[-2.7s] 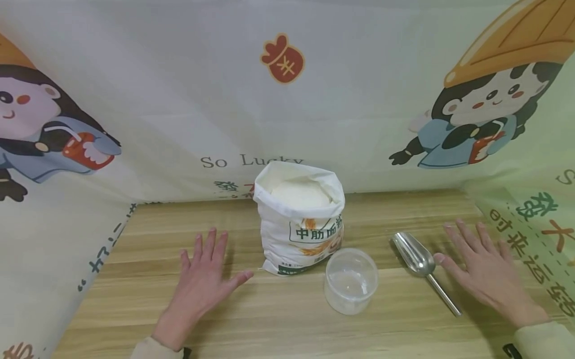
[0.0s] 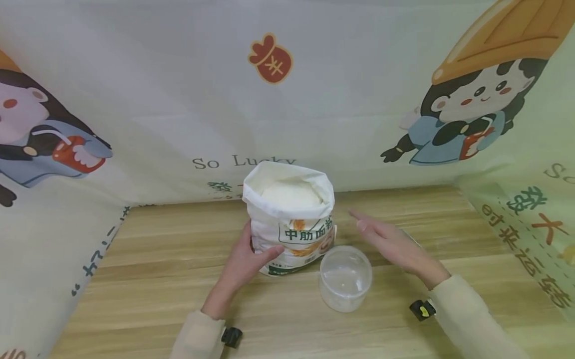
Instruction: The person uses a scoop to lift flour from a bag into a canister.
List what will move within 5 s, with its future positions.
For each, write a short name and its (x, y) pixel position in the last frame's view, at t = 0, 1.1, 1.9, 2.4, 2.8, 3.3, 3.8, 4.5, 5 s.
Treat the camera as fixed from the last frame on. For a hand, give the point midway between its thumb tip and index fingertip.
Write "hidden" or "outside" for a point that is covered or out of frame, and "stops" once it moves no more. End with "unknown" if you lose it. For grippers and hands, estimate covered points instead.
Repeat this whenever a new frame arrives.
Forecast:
metal flour scoop: (414, 260) (414, 260) (415, 260) (415, 261) (419, 260) (424, 219) (372, 200) (325, 192) (312, 191)
right hand: (343, 214) (407, 253) (407, 266) (407, 266) (412, 265) (420, 233) (379, 213) (339, 201) (323, 202)

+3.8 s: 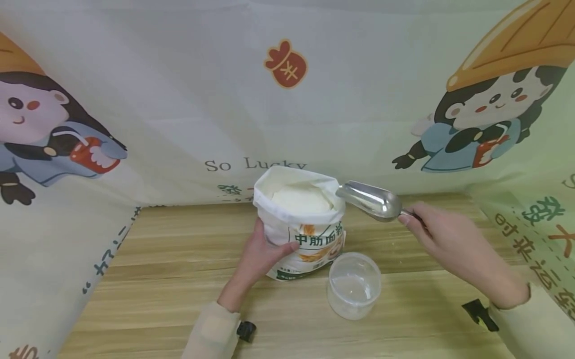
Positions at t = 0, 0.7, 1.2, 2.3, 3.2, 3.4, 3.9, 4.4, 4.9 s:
metal flour scoop: (384, 205) (337, 197) (323, 196) (309, 196) (302, 198) (302, 198) (300, 194) (310, 188) (328, 187)
right hand: (390, 219) (350, 206) (333, 206) (315, 204) (308, 204) (309, 205) (309, 203) (318, 200) (333, 199)

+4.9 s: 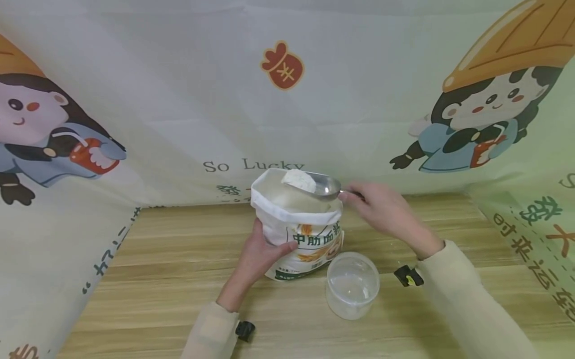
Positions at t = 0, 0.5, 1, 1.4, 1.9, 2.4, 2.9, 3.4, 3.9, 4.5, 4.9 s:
metal flour scoop: (325, 187) (338, 192) (356, 201) (372, 214) (391, 237) (399, 260) (394, 270) (383, 274) (374, 271) (371, 268) (378, 265)
right hand: (330, 199) (350, 206) (363, 215) (380, 228) (395, 245) (401, 264) (396, 270) (390, 273) (380, 268) (376, 265) (383, 264)

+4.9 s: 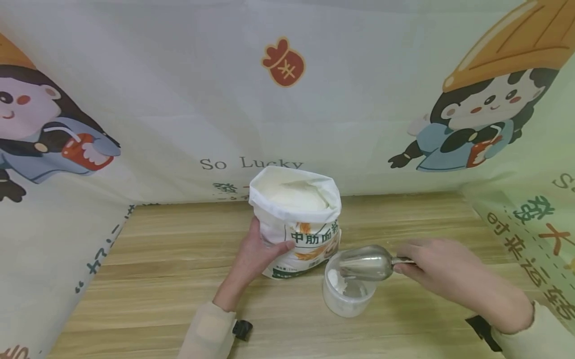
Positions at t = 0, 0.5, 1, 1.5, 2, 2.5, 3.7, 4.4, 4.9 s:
metal flour scoop: (376, 263) (387, 251) (381, 224) (357, 206) (336, 197) (333, 198) (315, 198) (311, 197) (306, 197)
right hand: (381, 263) (395, 258) (388, 236) (367, 219) (348, 207) (345, 207) (323, 203) (316, 204) (312, 205)

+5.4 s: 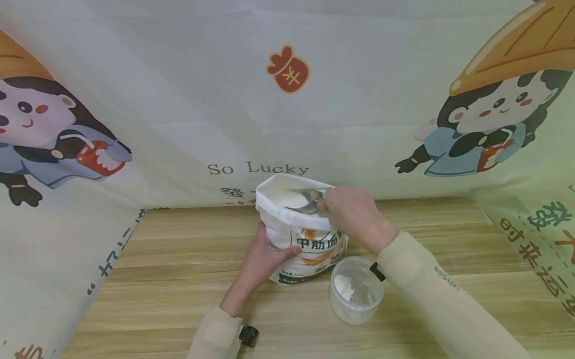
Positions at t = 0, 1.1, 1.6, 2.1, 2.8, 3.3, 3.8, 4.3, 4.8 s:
metal flour scoop: (311, 201) (307, 201) (304, 198) (311, 195) (329, 194) (342, 197) (357, 203) (372, 210) (387, 222)
right hand: (317, 208) (317, 207) (317, 207) (325, 206) (339, 205) (354, 211) (366, 216) (382, 224) (395, 234)

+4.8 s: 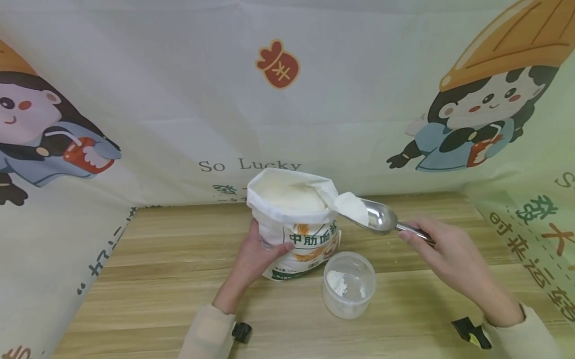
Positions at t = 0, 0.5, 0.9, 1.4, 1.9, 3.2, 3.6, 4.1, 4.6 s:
metal flour scoop: (379, 217) (386, 234) (393, 250) (398, 265) (394, 273) (383, 273) (379, 270) (379, 267) (394, 240)
right hand: (386, 230) (394, 243) (401, 257) (406, 270) (402, 273) (390, 269) (386, 266) (386, 263) (404, 245)

